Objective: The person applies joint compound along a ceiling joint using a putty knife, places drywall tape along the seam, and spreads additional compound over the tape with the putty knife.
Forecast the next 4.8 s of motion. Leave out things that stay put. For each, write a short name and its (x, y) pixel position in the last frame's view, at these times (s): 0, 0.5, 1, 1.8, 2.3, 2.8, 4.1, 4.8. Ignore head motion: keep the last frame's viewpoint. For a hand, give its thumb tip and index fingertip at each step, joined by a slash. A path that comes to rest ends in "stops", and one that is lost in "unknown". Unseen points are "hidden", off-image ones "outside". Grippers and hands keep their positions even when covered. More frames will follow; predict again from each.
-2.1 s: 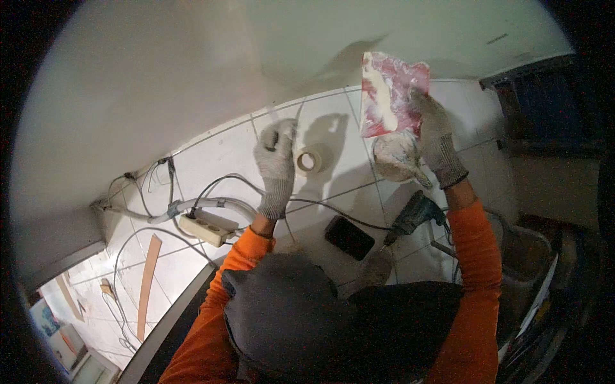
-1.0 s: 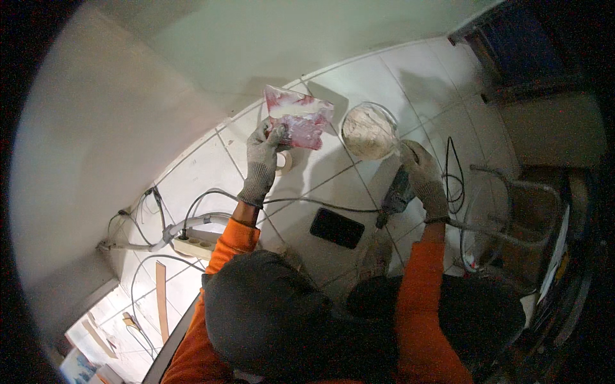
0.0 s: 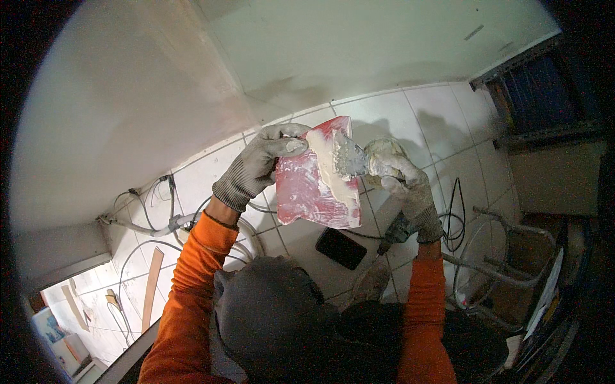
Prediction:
wide red plastic scraper: (318, 177) (303, 188) (291, 181) (275, 144) (222, 122) (261, 153) (259, 178) (297, 205)
small metal putty knife: (365, 163) (367, 162) (386, 142) (397, 133) (346, 137) (299, 144) (348, 129) (362, 182)
left hand: (301, 143)/(311, 135) (288, 156)/(301, 149) (270, 151)/(283, 140) (240, 135)/(243, 133) (179, 134)/(185, 121) (230, 152)/(225, 129) (229, 176)/(237, 158) (279, 185)/(294, 172)
right hand: (381, 180)/(381, 157) (387, 179)/(388, 162) (399, 172)/(400, 152) (413, 155)/(410, 136) (378, 176)/(383, 150) (341, 186)/(335, 160) (382, 163)/(378, 130) (383, 174)/(376, 173)

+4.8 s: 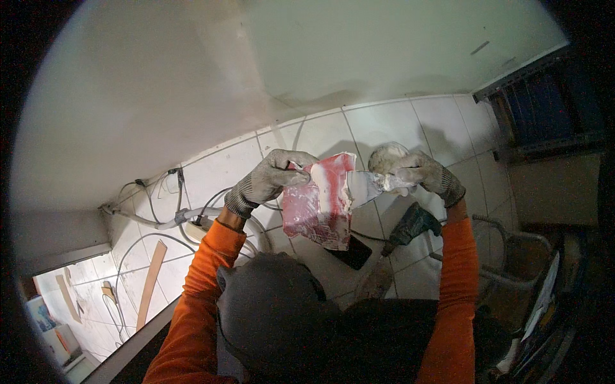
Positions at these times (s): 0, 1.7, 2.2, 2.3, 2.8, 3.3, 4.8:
wide red plastic scraper: (320, 201) (332, 131) (274, 106) (270, 106) (269, 108) (270, 123) (290, 95)
small metal putty knife: (378, 183) (403, 183) stops
strip of drywall tape: hidden (276, 113) (282, 63) (278, 65) (281, 69) (282, 75) (279, 98)
left hand: (304, 180)/(319, 168) (283, 162)/(283, 159) (311, 172)/(283, 163) (309, 173)/(283, 163) (306, 176)/(288, 167) (312, 174)/(289, 164) (276, 148)/(276, 154)
right hand: (399, 177)/(392, 175) (334, 149)/(335, 141) (289, 128)/(271, 104) (283, 126)/(264, 104) (278, 124)/(265, 105) (279, 147)/(267, 119) (318, 122)/(290, 90)

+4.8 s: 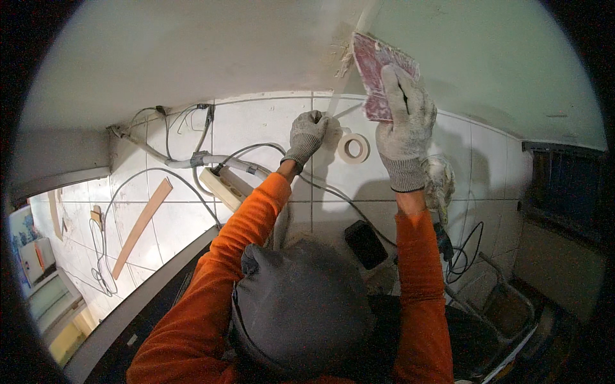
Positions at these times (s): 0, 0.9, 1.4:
wide red plastic scraper: (381, 73) (349, 82) (345, 81)
strip of drywall tape: (346, 67) (356, 39) (354, 35)
left hand: (326, 117)/(322, 122) (331, 117)/(322, 113) (330, 113)/(324, 107)
right hand: (396, 113)/(387, 69) (349, 109)/(341, 77) (339, 108)/(336, 79)

